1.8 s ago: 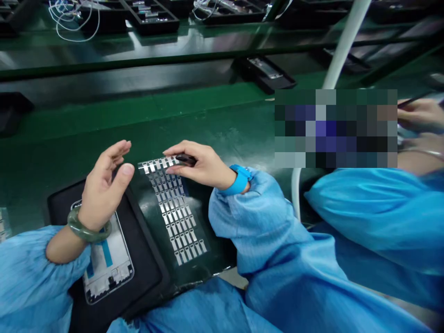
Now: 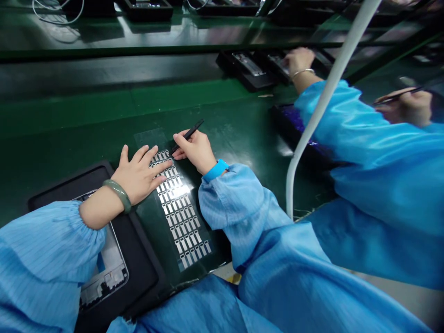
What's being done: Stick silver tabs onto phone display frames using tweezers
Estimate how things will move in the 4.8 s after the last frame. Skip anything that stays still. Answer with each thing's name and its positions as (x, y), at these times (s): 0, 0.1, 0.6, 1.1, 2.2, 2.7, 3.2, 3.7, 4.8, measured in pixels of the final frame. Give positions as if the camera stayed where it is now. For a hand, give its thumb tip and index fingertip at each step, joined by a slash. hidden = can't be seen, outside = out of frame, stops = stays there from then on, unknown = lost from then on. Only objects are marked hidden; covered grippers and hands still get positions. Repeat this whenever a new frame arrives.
black tweezers: (187, 136) (187, 136) (189, 135) (187, 137) (111, 157) (97, 158) (97, 173) stops
small silver tab: hidden hidden hidden hidden (77, 191) (74, 191) (76, 203) (76, 204) (81, 204)
left hand: (165, 176)/(170, 162) (166, 176)/(170, 162) (166, 176)/(170, 162) (166, 176)/(170, 162) (97, 189)/(105, 196) (89, 224)/(82, 208) (86, 229)/(81, 216) (89, 232)/(82, 216) (89, 230)/(89, 210)
right hand: (174, 135)/(177, 137) (175, 136)/(176, 137) (176, 133)/(178, 135) (174, 136)/(176, 137) (73, 171)/(89, 162) (68, 170)/(85, 168) (69, 190)/(81, 187) stops

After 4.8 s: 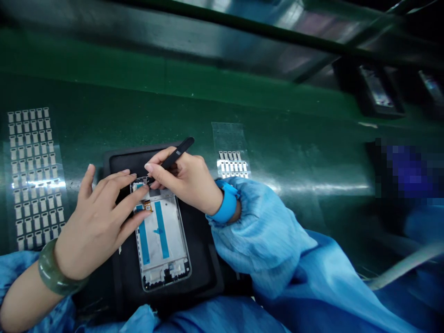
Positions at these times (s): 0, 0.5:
black tweezers: (171, 160) (183, 148)
right hand: (145, 165)/(149, 167) (153, 150)/(159, 151)

